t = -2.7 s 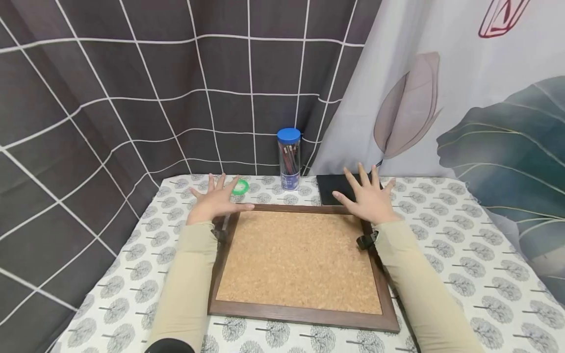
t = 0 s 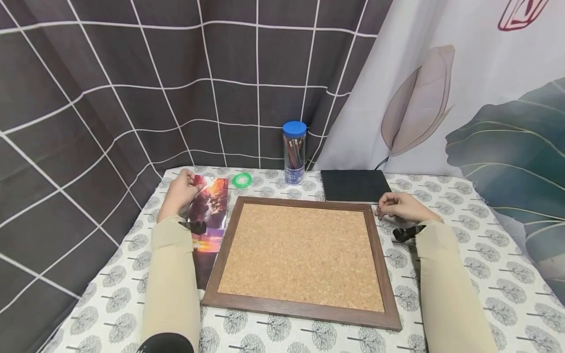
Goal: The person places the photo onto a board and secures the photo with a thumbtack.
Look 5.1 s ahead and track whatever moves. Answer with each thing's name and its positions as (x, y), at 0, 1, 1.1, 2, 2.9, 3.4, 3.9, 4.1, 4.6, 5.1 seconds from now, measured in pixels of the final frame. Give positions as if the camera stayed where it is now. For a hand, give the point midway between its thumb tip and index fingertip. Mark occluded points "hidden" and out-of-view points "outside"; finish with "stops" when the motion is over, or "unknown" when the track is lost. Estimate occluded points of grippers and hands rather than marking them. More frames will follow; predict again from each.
red autumn forest photo: (209, 202) (231, 188) (239, 193) (257, 228) (259, 236) stops
small thumbtack: (378, 213) (371, 204) (364, 200) (266, 205) (263, 211) stops
left hand: (200, 182) (224, 166) (233, 172) (254, 207) (254, 214) stops
right hand: (384, 210) (377, 203) (370, 200) (270, 207) (266, 213) stops

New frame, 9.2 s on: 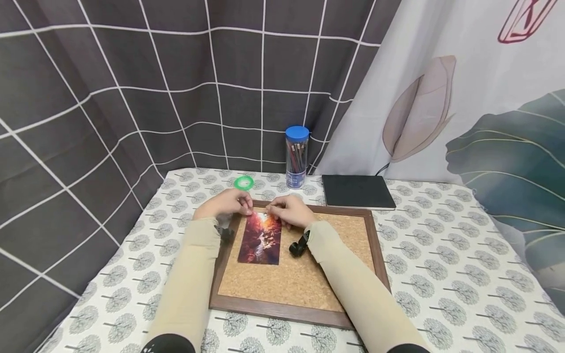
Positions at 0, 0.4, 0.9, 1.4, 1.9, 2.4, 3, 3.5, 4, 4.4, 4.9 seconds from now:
purple sunset photo: (172, 269) (172, 269) (172, 269) (196, 261) (198, 266) (194, 261) (193, 253) (201, 237) (247, 221) (293, 228) (311, 241)
left hand: (254, 211) (250, 200) (215, 205) (207, 230) (202, 241) (200, 238) (193, 228) (196, 212) (231, 201) (279, 205) (301, 219)
right hand: (270, 211) (300, 206) (386, 207) (387, 224) (384, 227) (384, 227) (387, 221) stops

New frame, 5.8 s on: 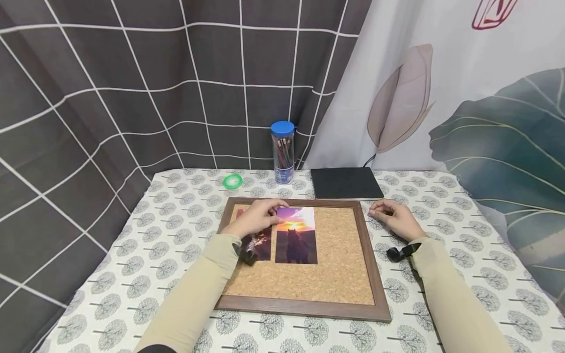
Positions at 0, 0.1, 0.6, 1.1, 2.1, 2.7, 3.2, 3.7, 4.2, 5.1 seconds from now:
small thumbtack: (369, 212) (369, 212) (369, 212) (369, 213) (297, 213) stops
right hand: (375, 211) (375, 212) (374, 212) (374, 212) (300, 215) stops

